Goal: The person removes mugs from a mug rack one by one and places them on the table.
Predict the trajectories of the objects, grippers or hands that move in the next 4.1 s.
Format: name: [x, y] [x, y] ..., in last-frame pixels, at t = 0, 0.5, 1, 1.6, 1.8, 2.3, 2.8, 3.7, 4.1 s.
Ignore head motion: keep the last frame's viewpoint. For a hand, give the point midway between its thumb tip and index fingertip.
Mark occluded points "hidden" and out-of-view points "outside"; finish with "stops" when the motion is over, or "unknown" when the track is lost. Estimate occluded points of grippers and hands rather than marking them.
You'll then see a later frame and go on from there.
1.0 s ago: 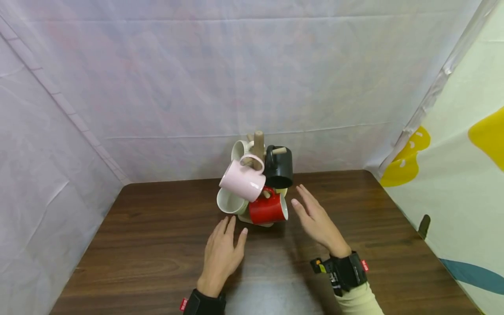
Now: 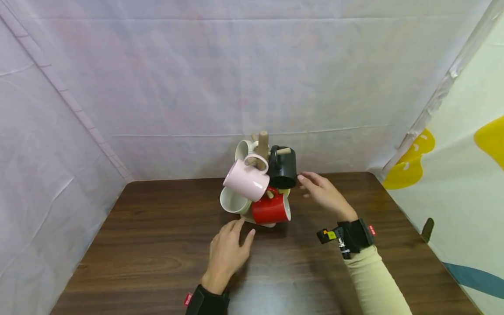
black mug: [282, 168] [282, 168] [282, 168] [283, 168] [283, 169] [284, 168] [289, 167] [303, 167] [305, 176]
right hand: [297, 175] [291, 167] [286, 165] [277, 162] [277, 162] [279, 162] [284, 161] [302, 161] [304, 169]

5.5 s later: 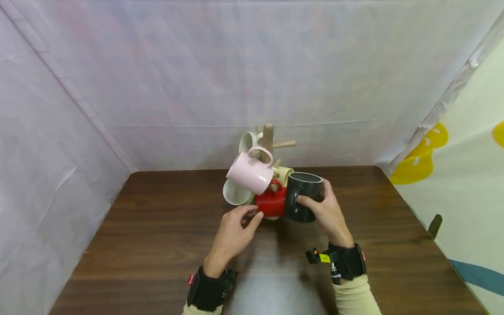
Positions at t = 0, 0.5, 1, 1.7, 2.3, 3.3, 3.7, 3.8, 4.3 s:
black mug: [303, 197] [300, 201] [294, 206] [281, 212] [277, 213] [262, 214] [257, 216] [255, 216] [235, 212]
left hand: [259, 211] [260, 210] [262, 209] [263, 212] [261, 217] [240, 219] [233, 220] [230, 219] [209, 218]
right hand: [302, 188] [298, 192] [292, 198] [280, 203] [275, 204] [265, 207] [262, 209] [260, 210] [257, 211]

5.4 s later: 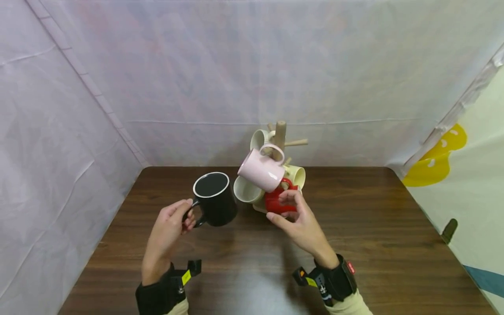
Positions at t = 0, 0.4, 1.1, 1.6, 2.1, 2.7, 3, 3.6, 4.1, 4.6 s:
black mug: [215, 199] [203, 197] [187, 197] [178, 199] [169, 204] [164, 210] [163, 211] [163, 214] stops
left hand: [190, 208] [179, 207] [165, 208] [158, 211] [150, 215] [145, 218] [144, 220] [144, 224] stops

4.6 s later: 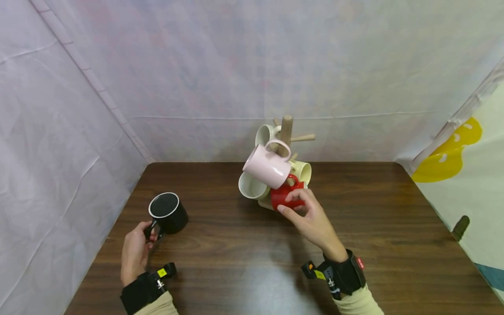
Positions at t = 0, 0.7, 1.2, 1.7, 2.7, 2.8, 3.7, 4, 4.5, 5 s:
left hand: [152, 224] [149, 222] [140, 219] [145, 210] [192, 199] [197, 199] [224, 201] [232, 203] [238, 207] [241, 208]
right hand: [281, 204] [280, 204] [281, 205] [283, 202] [291, 197] [292, 198] [305, 192] [304, 190] [301, 189] [299, 188]

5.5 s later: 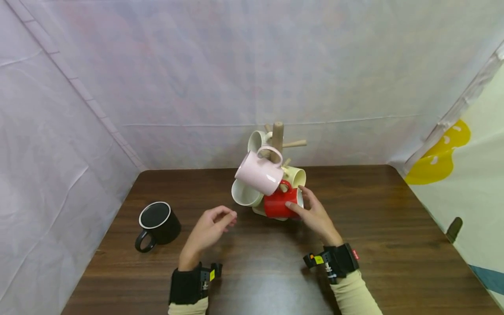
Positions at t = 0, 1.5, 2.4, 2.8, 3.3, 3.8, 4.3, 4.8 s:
red mug: [283, 202] [284, 204] [288, 208] [289, 211] [290, 213] [291, 215] stops
left hand: [235, 215] [237, 215] [239, 215] [240, 214] [241, 213] [243, 213] [247, 211] [250, 210]
right hand: [290, 194] [291, 197] [294, 200] [295, 202] [296, 203] stops

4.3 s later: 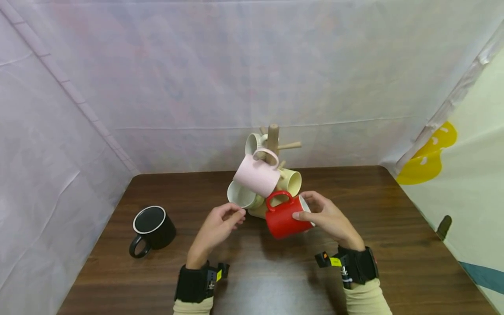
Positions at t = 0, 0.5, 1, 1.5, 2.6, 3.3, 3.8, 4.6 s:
red mug: [288, 217] [287, 219] [287, 221] [287, 224] [289, 229] [289, 229] [288, 229] [283, 228]
left hand: [244, 213] [247, 212] [251, 211] [263, 208] [281, 211] [277, 216] [271, 217] [266, 217]
right hand: [294, 205] [292, 207] [291, 209] [291, 210] [290, 216] [288, 215] [286, 214] [285, 212]

